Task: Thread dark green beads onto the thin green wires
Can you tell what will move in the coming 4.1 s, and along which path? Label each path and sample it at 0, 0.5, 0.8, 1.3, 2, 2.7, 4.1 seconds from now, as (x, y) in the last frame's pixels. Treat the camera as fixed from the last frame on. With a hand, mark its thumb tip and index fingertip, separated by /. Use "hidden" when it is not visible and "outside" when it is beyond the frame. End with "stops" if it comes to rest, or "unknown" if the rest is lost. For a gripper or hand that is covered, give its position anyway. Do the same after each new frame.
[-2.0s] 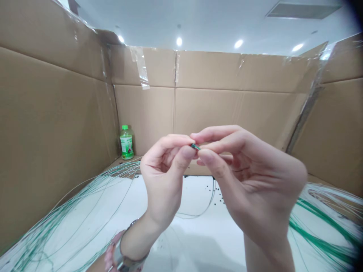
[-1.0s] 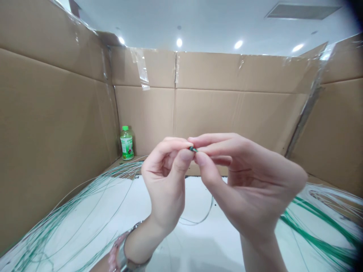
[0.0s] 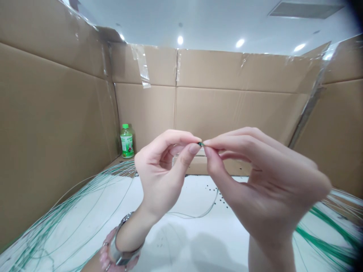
thin green and white wire pair with beads: (210, 209) (209, 207) (210, 210) (211, 212) (216, 211) (220, 238) (225, 224)
dark green bead: (200, 144) (200, 143) (201, 144) (202, 145) (207, 150) hidden hidden
left hand: (199, 143)/(204, 144) (198, 144)/(203, 145) (200, 144)/(205, 144) (200, 149)/(205, 146) (201, 153)/(206, 156) (231, 191)/(223, 189) (215, 205)/(218, 206)
right hand: (211, 153)/(206, 159) (211, 153)/(207, 159) (210, 152)/(207, 159) (212, 152)/(210, 151) (211, 156)/(208, 159) (226, 196)/(230, 204) (246, 192)/(246, 194)

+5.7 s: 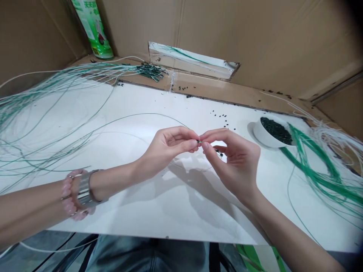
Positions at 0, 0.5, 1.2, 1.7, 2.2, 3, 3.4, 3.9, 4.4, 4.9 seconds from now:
left hand: (198, 144)/(199, 141) (200, 146)/(200, 144) (201, 149)/(200, 148) (200, 145)/(198, 145) (201, 145)/(198, 147) (198, 146)/(198, 148) (199, 148)/(200, 151) (198, 149)/(199, 153) stops
right hand: (203, 146)/(204, 147) (202, 148)/(202, 150) (201, 147)/(203, 152) (201, 150)/(205, 156) (200, 147)/(203, 154) (206, 146)/(207, 152) (205, 148)/(204, 156) (205, 150)/(203, 156) (206, 150)/(204, 157) (204, 149)/(200, 152)

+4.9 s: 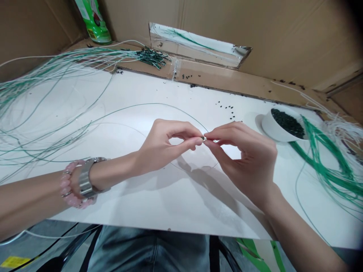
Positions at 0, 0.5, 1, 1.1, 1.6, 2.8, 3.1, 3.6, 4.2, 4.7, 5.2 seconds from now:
thin green and white wire pair with beads: (166, 104) (169, 104) (167, 105) (217, 117) (227, 158) (166, 102) (168, 102) (169, 104) stops
left hand: (202, 141)/(205, 145) (195, 140)/(194, 149) (213, 112)/(204, 124) (219, 100)/(215, 107) (228, 105)/(225, 111) (211, 143)/(206, 140) (211, 143)/(207, 140) (209, 146)/(206, 142) (207, 143)/(210, 140) (206, 142)/(207, 141) (206, 142)/(205, 142)
right hand: (210, 142)/(206, 144) (206, 148)/(206, 148) (215, 138)/(211, 141) (215, 144)/(213, 146) (217, 157)/(218, 161) (214, 144)/(215, 148) (213, 145)/(214, 149) (214, 145)/(214, 152) (212, 144)/(214, 149) (215, 141)/(214, 147) (213, 143)/(211, 150)

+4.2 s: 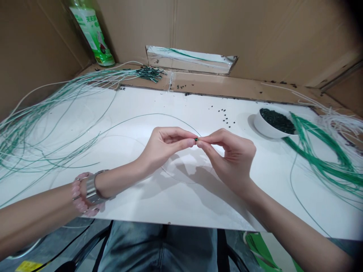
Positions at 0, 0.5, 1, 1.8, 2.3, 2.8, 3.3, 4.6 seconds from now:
thin green and white wire pair with beads: (161, 114) (161, 114) (161, 114) (162, 113) (175, 114) (182, 114) (202, 122) (201, 143)
left hand: (196, 143)/(197, 140) (195, 142)/(195, 141) (195, 142)/(195, 142) (193, 142)/(194, 143) (192, 141)/(190, 146) (190, 138)/(188, 142) (212, 114)/(208, 115) (229, 120)/(227, 117)

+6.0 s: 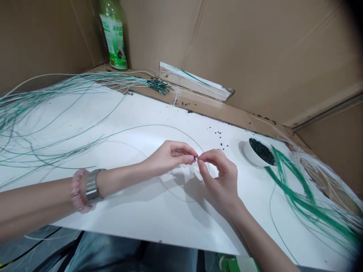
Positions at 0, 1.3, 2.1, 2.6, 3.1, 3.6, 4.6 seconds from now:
left hand: (195, 159)/(197, 158) (196, 161)/(196, 161) (197, 161)/(196, 160) (197, 159)/(196, 156) (197, 160)/(197, 158) (194, 162)/(193, 164) (191, 163)/(192, 164)

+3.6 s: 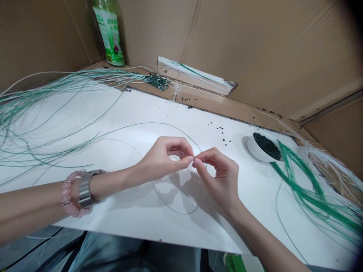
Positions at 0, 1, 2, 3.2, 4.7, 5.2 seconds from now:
left hand: (194, 159)/(193, 161) (191, 160)/(192, 161) (198, 158)/(199, 156) (197, 155)/(200, 158) (197, 156)/(194, 163) (196, 153)/(197, 159)
right hand: (195, 161)/(195, 164) (194, 158)/(194, 164) (203, 158)/(203, 163) (204, 159)/(203, 165) (202, 159)/(201, 165) (201, 158)/(201, 163)

